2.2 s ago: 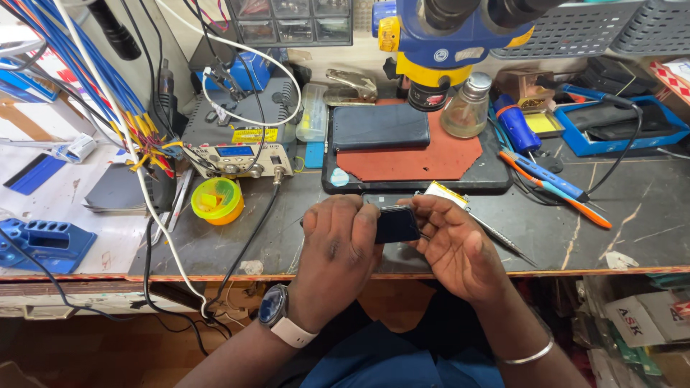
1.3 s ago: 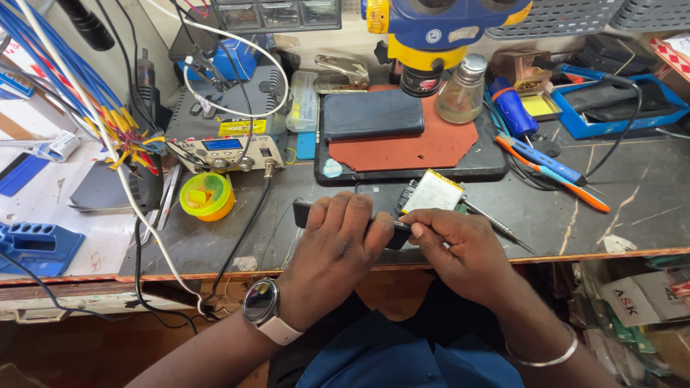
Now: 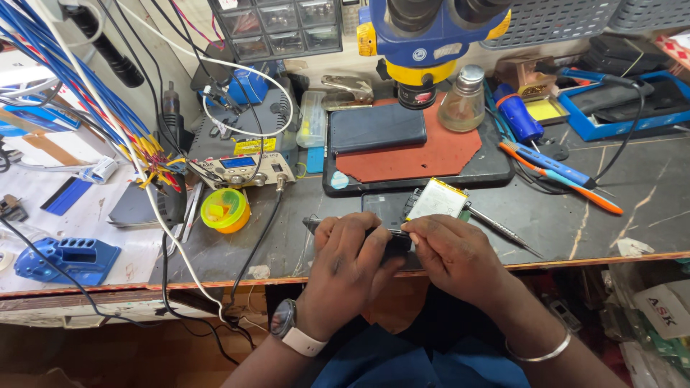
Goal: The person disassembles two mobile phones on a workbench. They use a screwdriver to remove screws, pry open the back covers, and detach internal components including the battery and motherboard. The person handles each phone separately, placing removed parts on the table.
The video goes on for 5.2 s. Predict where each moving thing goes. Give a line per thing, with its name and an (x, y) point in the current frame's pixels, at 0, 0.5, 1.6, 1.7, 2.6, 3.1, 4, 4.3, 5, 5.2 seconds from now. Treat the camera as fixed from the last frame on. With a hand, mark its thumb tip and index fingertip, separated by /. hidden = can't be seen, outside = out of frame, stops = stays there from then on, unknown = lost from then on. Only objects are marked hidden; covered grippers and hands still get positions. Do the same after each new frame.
black smartphone: (358, 235) (360, 240) (368, 239) (369, 240) (372, 240) (368, 242) stops
silver precision screwdriver: (503, 231) (503, 231) (503, 231) (503, 231) (512, 220) (440, 230) (425, 220) (420, 236) (413, 250) (412, 219)
left hand: (397, 262)/(388, 231) (413, 254)/(391, 236) (400, 253)/(366, 224) (401, 252)/(366, 224) (408, 251)/(368, 227) (408, 251)/(368, 223) (408, 251)/(368, 223) (410, 249)/(368, 223) (407, 250)/(367, 226) (410, 258)/(369, 224)
right hand: (416, 238)/(408, 227) (413, 241)/(408, 231) (415, 238)/(412, 229) (415, 239)/(412, 230) (514, 227)/(515, 209) (436, 240)/(437, 222) (415, 229)/(417, 213) (412, 244)/(410, 226) (399, 251)/(399, 236) (404, 231)/(401, 215)

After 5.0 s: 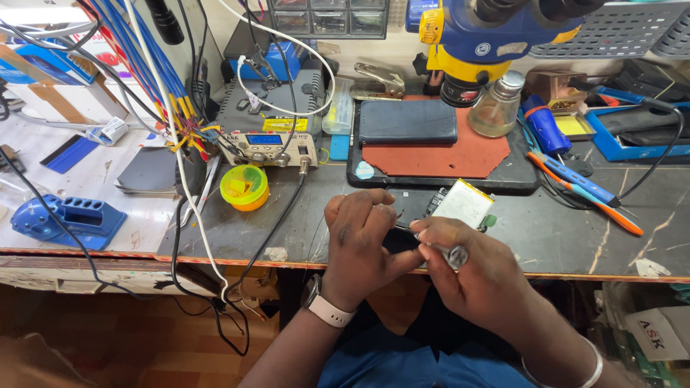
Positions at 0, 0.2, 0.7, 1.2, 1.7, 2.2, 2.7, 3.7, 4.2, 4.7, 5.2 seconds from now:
black smartphone: (390, 235) (392, 236) (397, 234) (398, 233) (400, 231) (400, 232) (397, 228) (383, 224) (381, 222) stops
silver precision screwdriver: (444, 248) (444, 217) (441, 208) (448, 208) (486, 212) (489, 231) (485, 236) (485, 229) (570, 185) (569, 188) (577, 191)
left hand: (432, 248)/(394, 220) (434, 256)/(397, 218) (436, 265)/(402, 215) (436, 254)/(400, 216) (441, 258)/(399, 218) (436, 247)/(396, 219) (445, 238)/(394, 218) (428, 237)/(409, 230) (435, 237)/(411, 229) (426, 252)/(410, 223) (433, 244)/(407, 224)
right hand: (427, 248)/(430, 233) (434, 229)/(433, 213) (434, 223)/(433, 205) (436, 224)/(436, 204) (468, 225)/(471, 215) (456, 238)/(456, 235) (446, 242)/(447, 239) (448, 233)/(451, 230) (522, 196)/(538, 180) (519, 196)/(549, 185) (534, 188)/(559, 184)

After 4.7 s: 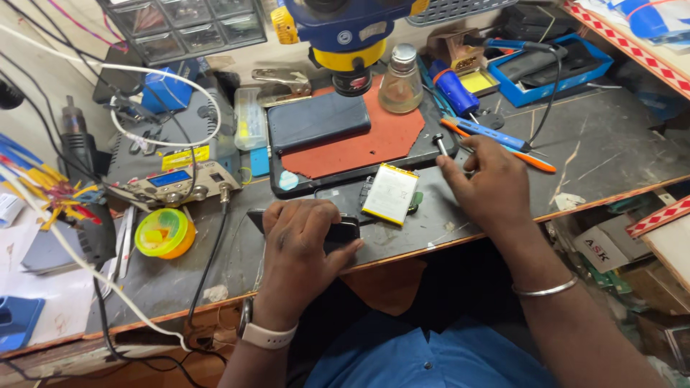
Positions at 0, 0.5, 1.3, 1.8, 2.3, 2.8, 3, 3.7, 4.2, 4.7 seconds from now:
black smartphone: (306, 227) (303, 227) (305, 225) (305, 224) (305, 225) (295, 228) (296, 227) (303, 222) (299, 224) (283, 223)
silver precision screwdriver: (445, 157) (436, 167) (436, 167) (436, 167) (436, 167) (436, 167) (449, 161) hidden (349, 259) (309, 262)
left hand: (361, 244)/(336, 221) (364, 235)/(333, 223) (360, 229)/(333, 221) (360, 229)/(334, 223) (362, 233)/(344, 220) (354, 227)/(336, 226) (353, 226)/(337, 225) (276, 190)/(261, 198) (267, 194)/(255, 202) (239, 193)/(241, 203)
right hand: (441, 161)/(465, 143) (449, 151)/(470, 141) (360, 220)/(354, 211) (359, 225)/(353, 215) (359, 224)/(356, 215) (399, 187)/(415, 162) (445, 172)/(463, 156) (380, 244)/(378, 221) (355, 232)/(352, 217) (331, 238)/(328, 225)

